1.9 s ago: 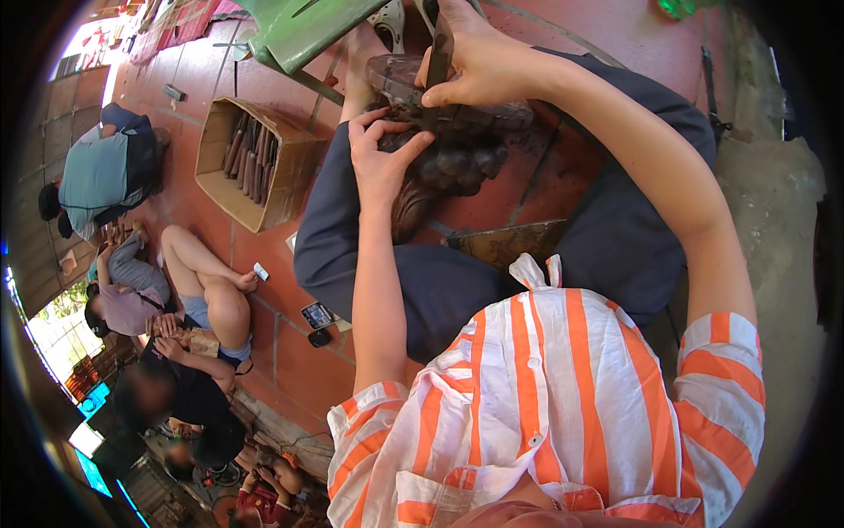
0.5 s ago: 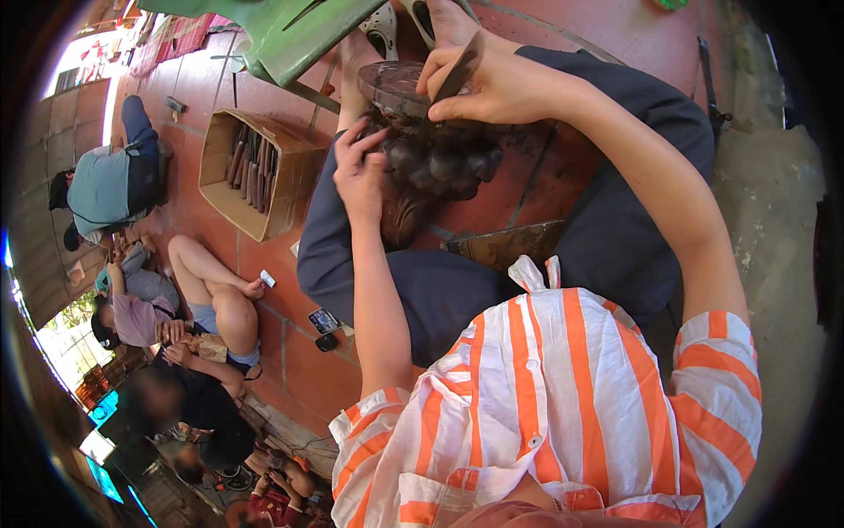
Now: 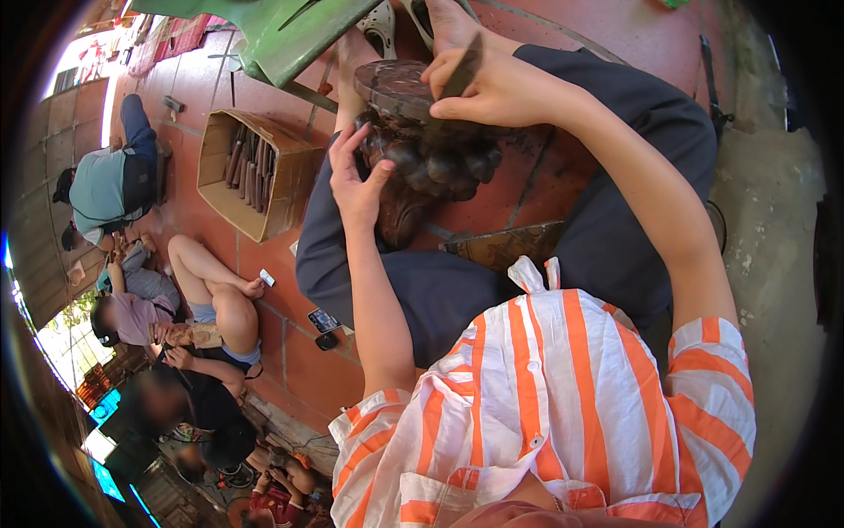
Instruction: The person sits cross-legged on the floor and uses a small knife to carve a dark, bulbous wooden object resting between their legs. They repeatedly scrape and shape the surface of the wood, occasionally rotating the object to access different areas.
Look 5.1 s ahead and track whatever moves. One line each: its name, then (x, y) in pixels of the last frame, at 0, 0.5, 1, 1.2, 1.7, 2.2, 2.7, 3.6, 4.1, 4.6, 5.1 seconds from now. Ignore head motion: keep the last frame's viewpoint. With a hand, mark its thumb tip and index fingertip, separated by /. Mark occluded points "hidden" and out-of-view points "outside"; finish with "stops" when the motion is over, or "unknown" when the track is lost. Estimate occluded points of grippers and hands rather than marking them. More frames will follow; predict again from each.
flat metal carving knife: (459, 77) (412, 72) (407, 78) (406, 67) (398, 65) (409, 69) (409, 69) (417, 71) (424, 84) (440, 88) (458, 80)
left hand: (394, 159)/(366, 129) (421, 146)/(388, 123) (415, 146)/(380, 124) (420, 136)/(378, 120) (423, 134)/(369, 116) (424, 136)/(367, 110) (422, 140)/(364, 111) (426, 145)/(364, 111) (425, 153)/(364, 114) (430, 152)/(365, 112) (400, 138)/(358, 113)
right hand: (438, 116)/(449, 104) (409, 109)/(412, 94) (406, 113)/(413, 100) (405, 102)/(415, 92) (404, 99)/(412, 91) (409, 102)/(410, 87) (405, 104)/(405, 88) (418, 117)/(414, 102) (420, 119)/(416, 104) (429, 122)/(430, 109) (444, 99)/(447, 93)

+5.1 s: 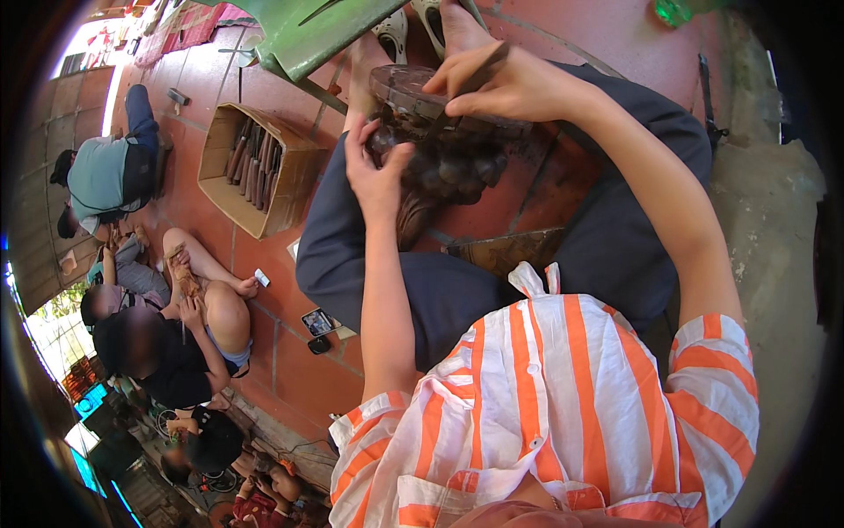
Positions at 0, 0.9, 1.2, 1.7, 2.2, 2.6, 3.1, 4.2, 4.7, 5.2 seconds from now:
flat metal carving knife: (471, 87) (407, 93) (411, 80) (409, 83) (405, 89) (396, 82) (394, 84) (375, 96) (390, 83) (405, 74)
left hand: (409, 141)/(367, 116) (425, 161)/(382, 123) (432, 146)/(386, 116) (425, 153)/(374, 116) (422, 156)/(375, 119) (418, 154)/(372, 117) (422, 152)/(373, 117) (422, 156)/(372, 117) (428, 144)/(371, 114) (408, 137)/(366, 118)
right hand: (457, 104)/(459, 99) (407, 119)/(422, 108) (418, 108)/(425, 96) (417, 113)/(422, 101) (410, 118)/(411, 106) (405, 113)/(409, 102) (401, 111)/(413, 97) (385, 119)/(389, 97) (397, 103)/(392, 91) (400, 87)/(394, 74)

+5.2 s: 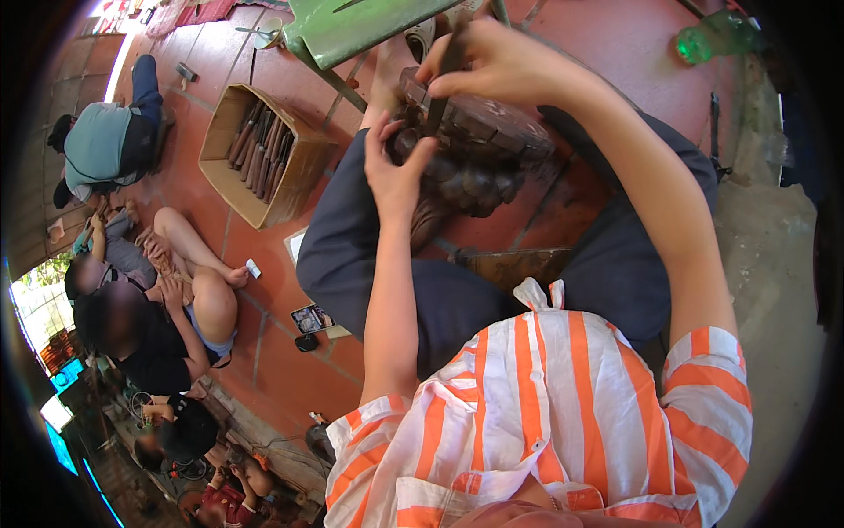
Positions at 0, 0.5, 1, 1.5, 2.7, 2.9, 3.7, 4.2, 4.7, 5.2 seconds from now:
flat metal carving knife: (446, 77) (609, 153) (657, 102) (627, 116) (582, 123) (587, 121) (563, 151) (547, 171) (571, 165) hidden
dark bulbous wooden carving: (459, 161) (456, 159) (455, 160) (454, 159) (455, 158) (455, 158) (444, 153) (480, 168) (485, 163) (462, 144)
left hand: (433, 140)/(390, 114) (433, 175)/(374, 133) (384, 148)/(378, 139) (421, 163)/(385, 130) (373, 150)/(372, 141) (378, 141)/(384, 133) (386, 119)/(404, 119) (428, 125)/(407, 119) (434, 122)/(427, 114) (399, 127)/(386, 111)
right hand: (441, 88)/(434, 74) (599, 140)/(600, 142) (649, 116)/(621, 95) (628, 116)/(610, 121) (583, 143)/(575, 145) (586, 141)/(577, 145) (456, 128)/(480, 104) (525, 192)/(544, 169) (554, 165)/(557, 164) (533, 126)/(533, 122)

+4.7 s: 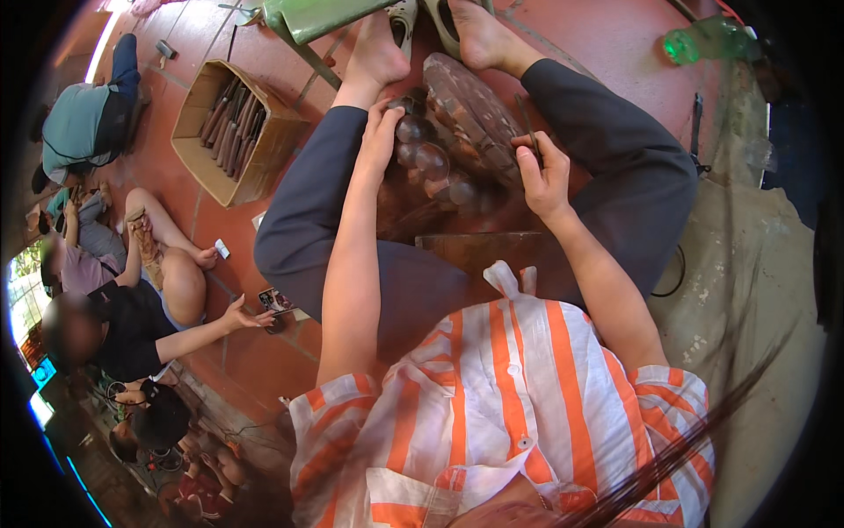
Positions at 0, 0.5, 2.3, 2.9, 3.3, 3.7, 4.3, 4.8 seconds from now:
flat metal carving knife: (535, 148) hidden (527, 212) (553, 194) (560, 190) (558, 185) (566, 169) (554, 185)
dark bulbous wooden carving: (448, 148) (424, 128) (432, 142) stops
left hand: (397, 107)/(390, 100) (361, 111)/(349, 96) (479, 169)/(503, 168) (494, 169)/(506, 168) (496, 166)/(509, 165) (494, 161)/(513, 161) (505, 156)/(519, 157) (494, 161)/(513, 161)
right hand: (517, 148)/(521, 148) (496, 109)/(497, 106) (492, 176)/(491, 172) (506, 169)/(500, 168) (507, 167)/(502, 166) (508, 162)/(503, 163) (515, 155)/(510, 165) (507, 161)/(504, 165)

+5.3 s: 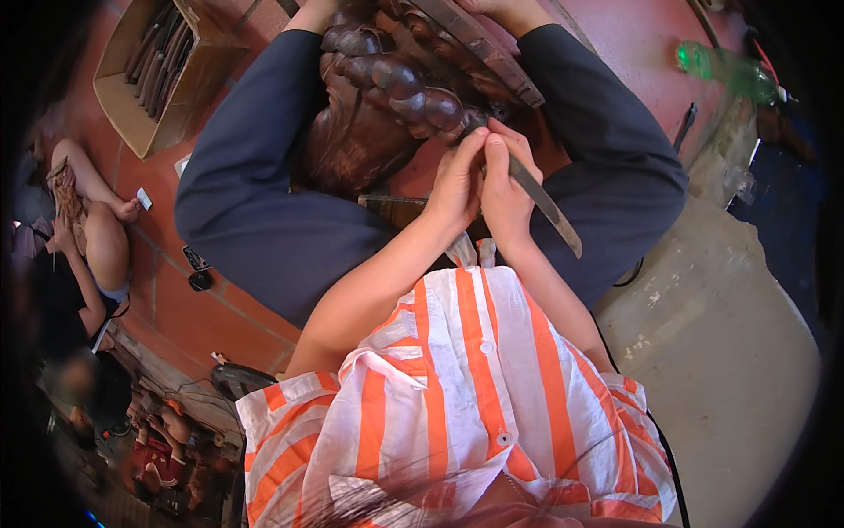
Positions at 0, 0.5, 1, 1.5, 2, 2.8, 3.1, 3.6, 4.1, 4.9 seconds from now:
flat metal carving knife: (533, 189) (536, 184) (535, 185) (550, 176) (546, 176) (546, 173) (543, 174) (541, 178) (541, 174) (544, 167)

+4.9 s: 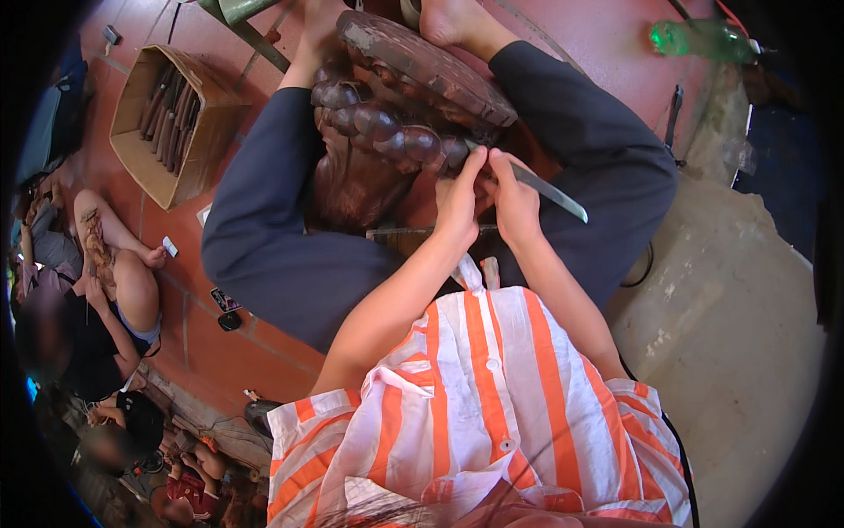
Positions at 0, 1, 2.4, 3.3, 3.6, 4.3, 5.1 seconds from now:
flat metal carving knife: (533, 181) (547, 166) (542, 151) (539, 149) (548, 151) (543, 150) (531, 156)
left hand: (477, 151)/(483, 164) (475, 145)/(488, 152) (471, 140)/(489, 144) (459, 139)/(487, 147) (467, 138)/(494, 147) (467, 137)/(485, 146) (457, 144)/(485, 148)
right hand: (493, 156)/(478, 158) (494, 141)/(482, 153) (487, 132)/(478, 146) (484, 129)/(472, 145) (494, 129)/(480, 144) (490, 129)/(478, 142) (480, 136)/(473, 153)

